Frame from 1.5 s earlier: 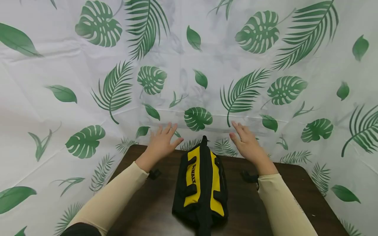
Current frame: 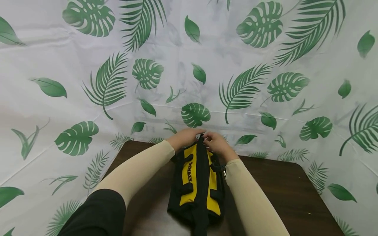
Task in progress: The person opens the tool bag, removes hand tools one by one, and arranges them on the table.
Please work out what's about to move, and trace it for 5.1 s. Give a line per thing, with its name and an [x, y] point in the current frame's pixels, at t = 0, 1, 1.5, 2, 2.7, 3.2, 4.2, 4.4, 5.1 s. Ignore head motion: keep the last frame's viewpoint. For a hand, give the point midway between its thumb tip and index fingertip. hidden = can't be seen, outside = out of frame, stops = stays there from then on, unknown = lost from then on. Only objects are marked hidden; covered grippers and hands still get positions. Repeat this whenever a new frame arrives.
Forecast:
left hand: [204, 135] [202, 139] [202, 140] [202, 140] [202, 140] [201, 139] [184, 162] [184, 161] [171, 160]
right hand: [205, 140] [204, 145] [207, 161] [207, 179] [207, 234] [205, 211] [222, 176] [221, 173] [235, 169]

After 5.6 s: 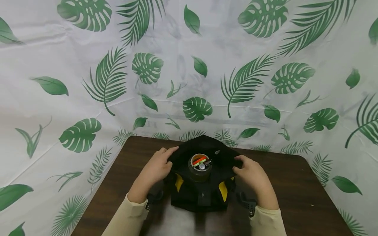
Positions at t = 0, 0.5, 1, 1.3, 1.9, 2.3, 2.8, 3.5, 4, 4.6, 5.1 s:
silver and black utility knife: [208, 162] [208, 162] [208, 162] [208, 162] [207, 161] [208, 156] [218, 148] [250, 151] [263, 157] [257, 165] [253, 165]
left hand: [176, 154] [184, 153] [186, 157] stops
right hand: [235, 163] [231, 160] [210, 152] [208, 152] [206, 162] [209, 152] [224, 144] [262, 148] [269, 162] [261, 168] [256, 172]

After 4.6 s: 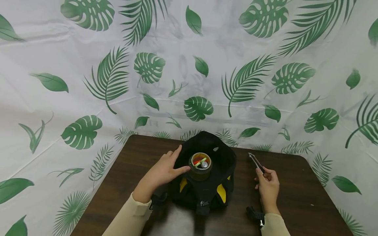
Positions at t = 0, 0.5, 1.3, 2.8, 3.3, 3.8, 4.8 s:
right hand: [261, 168] [256, 171] [257, 172] [233, 150] [203, 144] [203, 153] [206, 157]

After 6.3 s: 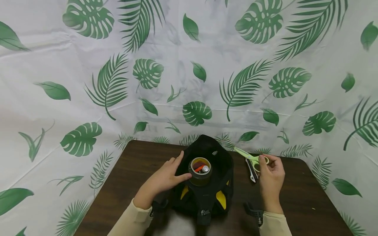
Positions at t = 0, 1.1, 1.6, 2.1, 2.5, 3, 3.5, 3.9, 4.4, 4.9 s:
light green scissors: [253, 159] [264, 172] stops
right hand: [263, 155] [269, 176] [269, 177] [270, 176] [282, 173] [279, 170] [265, 162] [247, 151] [209, 149] [197, 151]

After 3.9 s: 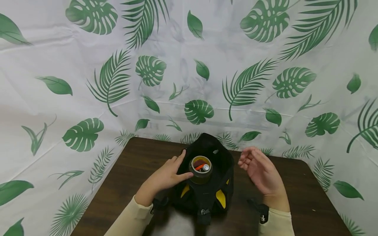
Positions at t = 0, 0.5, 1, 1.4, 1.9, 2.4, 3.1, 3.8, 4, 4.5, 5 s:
blue and white glue stick: [206, 168] [206, 168] [206, 168] [206, 168] [205, 168] [203, 169] [212, 150] [252, 160] [270, 167] [287, 172] [278, 173]
right hand: [249, 151] [211, 149] [198, 150] [201, 159] [205, 169] [201, 172] [217, 145] [262, 158] [281, 166] [297, 174] [282, 177]

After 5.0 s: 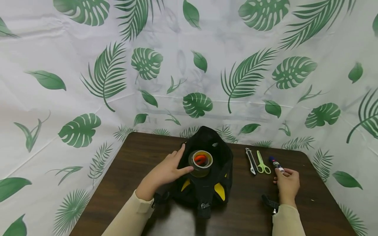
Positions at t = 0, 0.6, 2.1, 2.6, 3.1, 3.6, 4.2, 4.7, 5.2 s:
right hand: [281, 169] [279, 170] [278, 160] [257, 154] [234, 155] [209, 148] [195, 147] [201, 158] [204, 157]

